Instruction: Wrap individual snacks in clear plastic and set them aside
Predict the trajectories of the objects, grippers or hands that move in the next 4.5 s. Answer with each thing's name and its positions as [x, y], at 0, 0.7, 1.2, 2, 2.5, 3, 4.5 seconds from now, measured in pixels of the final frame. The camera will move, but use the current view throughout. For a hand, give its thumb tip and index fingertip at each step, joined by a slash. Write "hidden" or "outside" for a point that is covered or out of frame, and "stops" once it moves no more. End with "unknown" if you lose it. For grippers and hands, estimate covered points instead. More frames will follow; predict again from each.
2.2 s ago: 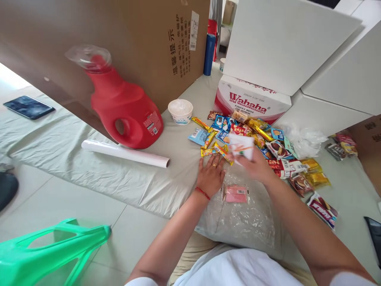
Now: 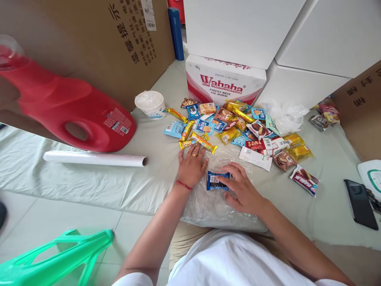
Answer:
dark blue snack packet: [218, 181] [214, 181] [218, 172] [224, 171] [213, 174] stops
pink snack packet: hidden hidden [215, 184] hidden hidden [225, 176] hidden
clear plastic wrap sheet: [219, 200] [219, 200] [219, 200] [219, 200] [219, 200] [219, 200] [223, 191]
orange snack stick: [204, 143] [204, 143] [204, 143] [204, 143] [204, 143] [201, 135] [212, 128]
left hand: [206, 159]/[206, 148] [206, 158]/[205, 148] [204, 155]/[206, 148] [204, 155]/[206, 147] [196, 152]/[201, 146] [199, 160]/[203, 161] [191, 173]/[193, 176]
right hand: [224, 192]/[213, 177] [218, 187]/[210, 173] [217, 180]/[213, 165] [228, 175]/[222, 163] [220, 166]/[218, 151] [210, 140]/[209, 135] [215, 154]/[216, 156]

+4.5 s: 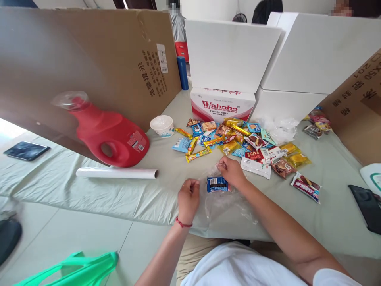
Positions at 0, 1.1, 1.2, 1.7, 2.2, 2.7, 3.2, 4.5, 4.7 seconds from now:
clear plastic wrap sheet: [226, 199] [223, 193] [222, 193] [218, 194] [226, 191] [226, 190] [221, 193] [228, 189] [227, 189]
left hand: [197, 182]/[199, 186] [206, 183]/[205, 160] [201, 184]/[208, 176] [178, 195]/[186, 202] [201, 191]/[205, 193] [208, 193]/[196, 167] [176, 199]/[180, 206] [207, 194]/[217, 188] [208, 192]/[216, 189]
right hand: [218, 165]/[219, 167] [221, 197]/[211, 197] [222, 196]/[211, 197] [219, 193]/[209, 195] [222, 195]/[211, 196] [222, 194]/[210, 197] [224, 193]/[210, 197] [226, 211]/[219, 199] [226, 203]/[219, 203]

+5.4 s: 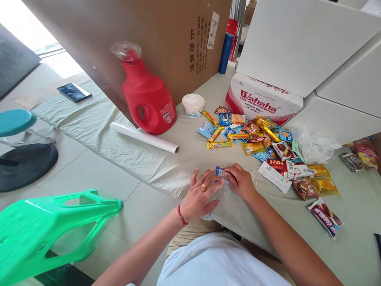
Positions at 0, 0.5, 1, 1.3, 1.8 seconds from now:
dark blue snack packet: [221, 173] [223, 175] [225, 176] [223, 175] [229, 177]
clear plastic wrap sheet: [223, 188] [211, 173] [220, 173] [220, 173] [229, 176]
left hand: [215, 198]/[222, 183] [185, 168]/[182, 179] [219, 167]/[212, 178] [215, 165]/[213, 168] [222, 172]/[227, 167]

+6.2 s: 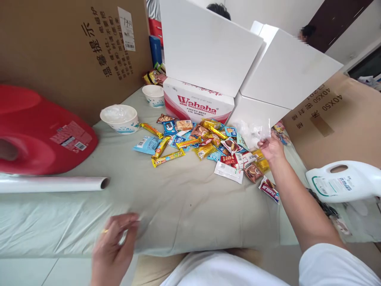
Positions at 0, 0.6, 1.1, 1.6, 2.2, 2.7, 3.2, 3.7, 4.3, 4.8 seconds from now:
small clear plastic pouch: [260, 132] [220, 177] [219, 179] hidden hidden hidden [215, 177] stops
white paper cup with blue print: [154, 95] [154, 95] [143, 108] [230, 164] [235, 186] [259, 182] [251, 192] [265, 180] [276, 158] [284, 141]
crumpled translucent plastic bag: hidden [133, 108] [143, 104] [231, 164] [231, 168] [232, 172] [260, 224] [247, 196] [212, 188] [209, 183]
left hand: [136, 222]/[139, 219] [148, 157]/[150, 154] [145, 110]/[145, 122] [220, 185]/[227, 184] [233, 192]/[238, 183] [225, 177]/[214, 164] [244, 207]/[253, 197] [230, 189]/[232, 177] [199, 210]/[208, 198] [200, 190]/[196, 180]
right hand: [261, 133]/[263, 135] [224, 177]/[223, 178] [222, 179]/[221, 181] [249, 169]/[232, 160] [244, 185]/[234, 171] [278, 176]/[262, 167] [262, 181]/[248, 178] [280, 175]/[270, 171] unknown

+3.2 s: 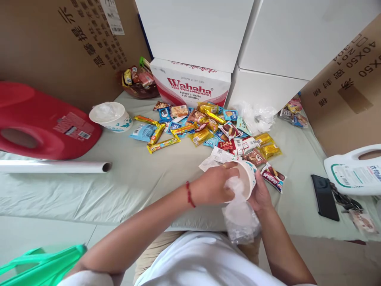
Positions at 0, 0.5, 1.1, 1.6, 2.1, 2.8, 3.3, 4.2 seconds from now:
white paper cup with blue print: [242, 180] [262, 167] [277, 142] [289, 121] stops
white paper cup with blue print: [111, 117] [111, 117] [111, 117] [111, 117] [111, 117] [111, 117] [117, 113] [220, 187]
crumpled translucent plastic bag: [240, 213] [229, 184] [200, 174] [195, 169] [204, 173] [260, 118] [263, 117] [263, 117]
crumpled translucent plastic bag: [107, 111] [107, 111] [107, 111] [107, 111] [107, 111] [107, 111] [113, 109] [216, 190]
left hand: [229, 194]/[241, 185] [215, 175]/[219, 164] [189, 195]/[197, 184] [187, 176]/[183, 166] unknown
right hand: [256, 168]/[242, 164] [280, 161]/[271, 157] unknown

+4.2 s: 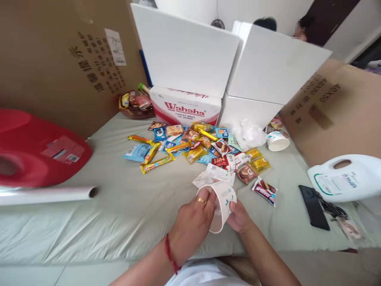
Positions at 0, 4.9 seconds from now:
crumpled translucent plastic bag: [215, 209] [234, 135]
left hand: [209, 206]/[218, 197] [124, 181]/[129, 178]
right hand: [230, 204]/[216, 190] [270, 166]/[267, 162]

